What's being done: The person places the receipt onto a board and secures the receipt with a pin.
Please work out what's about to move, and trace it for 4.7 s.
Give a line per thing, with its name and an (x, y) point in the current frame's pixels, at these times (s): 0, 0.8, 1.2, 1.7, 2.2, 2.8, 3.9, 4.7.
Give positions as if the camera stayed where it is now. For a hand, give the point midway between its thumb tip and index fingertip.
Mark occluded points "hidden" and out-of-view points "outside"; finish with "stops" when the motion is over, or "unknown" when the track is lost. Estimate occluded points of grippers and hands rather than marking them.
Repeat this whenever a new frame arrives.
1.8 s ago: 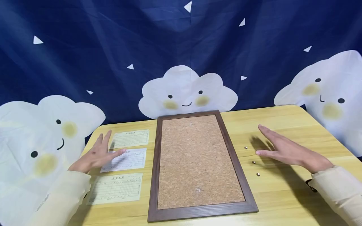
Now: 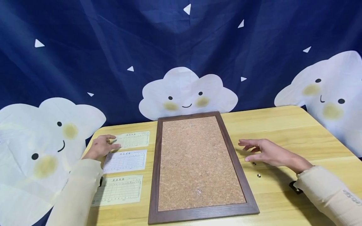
pale yellow paper receipt: (130, 140) (131, 140) (130, 139) (132, 139) (131, 138) (132, 134) (136, 129) (142, 127)
left hand: (115, 142) (115, 144) (115, 144) (113, 143) (117, 141) (117, 135) (119, 130) (125, 128)
right hand: (242, 150) (235, 154) stops

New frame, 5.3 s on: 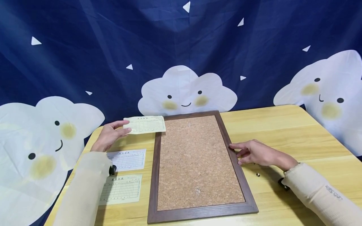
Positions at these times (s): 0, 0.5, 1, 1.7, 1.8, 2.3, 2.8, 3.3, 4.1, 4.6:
pale yellow paper receipt: (144, 125) (146, 124) (146, 124) (149, 124) (149, 123) (152, 123) (157, 122) (161, 122) (164, 121) (169, 121)
left hand: (127, 126) (129, 126) (129, 125) (131, 125) (132, 125) (135, 124) (141, 123) (144, 122) (147, 122) (152, 123)
right hand: (233, 154) (228, 145) (212, 136) (200, 130) (198, 130) (194, 126) (190, 125) (186, 123) (182, 121) (186, 121)

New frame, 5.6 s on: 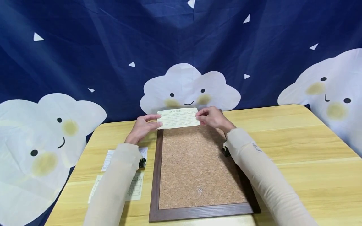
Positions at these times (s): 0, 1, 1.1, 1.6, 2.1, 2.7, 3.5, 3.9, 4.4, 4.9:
pale yellow paper receipt: (178, 118) (185, 117) (186, 117) (188, 118) (190, 118) (190, 119) (190, 122) stops
left hand: (160, 121) (167, 119) (167, 119) (170, 119) (172, 120) (173, 122) (173, 124) stops
right hand: (195, 118) (203, 118) (203, 118) (206, 118) (208, 118) (208, 119) (208, 121) stops

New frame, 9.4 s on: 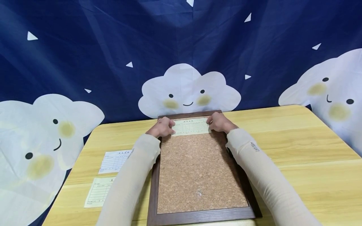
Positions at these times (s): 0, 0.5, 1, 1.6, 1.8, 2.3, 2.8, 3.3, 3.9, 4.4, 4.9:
right hand: (208, 125) (209, 125) (207, 127) (206, 127) (207, 128) (209, 128) (212, 126) (217, 126) (225, 128) (242, 129) (250, 136)

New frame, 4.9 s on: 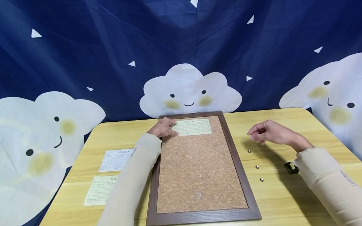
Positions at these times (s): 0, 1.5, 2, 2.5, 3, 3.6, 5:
small metal thumbtack: (249, 151) (249, 151) (248, 151) (248, 151) (248, 149) (247, 145) (232, 137)
right hand: (251, 137) (248, 154) (249, 154) (250, 153) (250, 150) (248, 147) (233, 138)

